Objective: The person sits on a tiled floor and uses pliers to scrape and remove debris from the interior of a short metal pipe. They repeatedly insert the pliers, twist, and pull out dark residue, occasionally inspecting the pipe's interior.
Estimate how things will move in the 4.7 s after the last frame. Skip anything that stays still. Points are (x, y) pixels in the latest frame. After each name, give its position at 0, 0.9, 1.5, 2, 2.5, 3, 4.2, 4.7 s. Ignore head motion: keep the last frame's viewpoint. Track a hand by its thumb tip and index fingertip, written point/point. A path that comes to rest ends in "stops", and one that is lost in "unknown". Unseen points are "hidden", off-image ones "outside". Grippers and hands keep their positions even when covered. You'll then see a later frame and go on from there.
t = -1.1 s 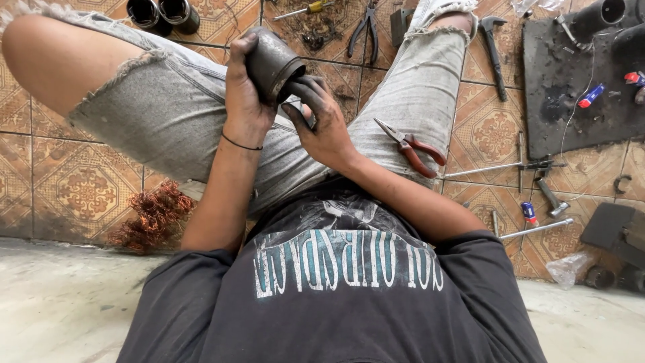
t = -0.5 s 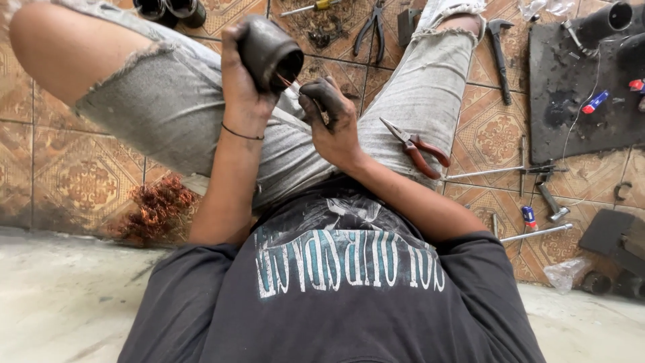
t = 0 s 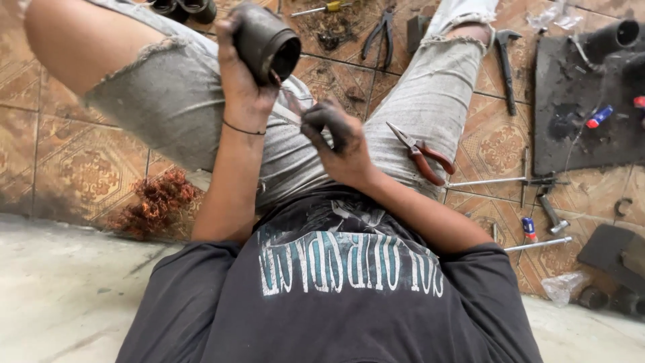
short dark metal pipe: (266, 44) (345, 89) (352, 109) (336, 103) (343, 100) (350, 103) (316, 84) (308, 66)
copper wire strand: (281, 86) (353, 81) (426, 89) hidden hidden hidden hidden hidden
left hand: (224, 19)/(248, 15) (368, 118)/(350, 14) (369, 143)/(358, 48) (352, 108)/(327, 38) (363, 125)/(344, 32) (364, 133)/(365, 59) (318, 66)/(305, 49) (292, 44)/(302, 43)
right hand: (299, 126)/(301, 127) (349, 45)/(348, 45) outside (335, 66)/(327, 60) (383, 58)/(382, 54) (364, 108)/(356, 112) (328, 110)/(322, 106) (316, 100)/(316, 99)

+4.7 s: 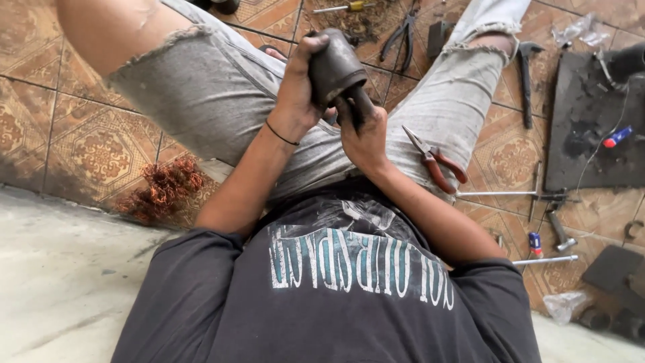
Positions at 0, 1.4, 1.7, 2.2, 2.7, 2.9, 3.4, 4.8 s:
short dark metal pipe: (336, 67) (336, 63) (332, 63) (334, 63) (335, 61) (335, 59) (334, 62) (311, 66)
red-handled needle-nose pliers: (433, 159) (433, 159) (433, 159) (433, 159) (433, 159) (433, 159) (433, 159) (394, 141)
copper wire strand: hidden hidden hidden (347, 88) (347, 86) (347, 86) (346, 84) (338, 116)
left hand: (323, 43)/(331, 43) (322, 35)/(331, 34) (320, 36)/(318, 35) (318, 31)/(330, 34) (323, 33)/(330, 31) (320, 32)/(324, 35) (317, 25)/(327, 30) (284, 45)/(330, 30)
right hand: (340, 100)/(340, 100) (347, 93)/(346, 88) (345, 94)/(343, 88) (357, 96)/(354, 89) (345, 87)/(346, 81) (352, 81)/(348, 87) (368, 92)/(361, 102) (405, 149)/(391, 156)

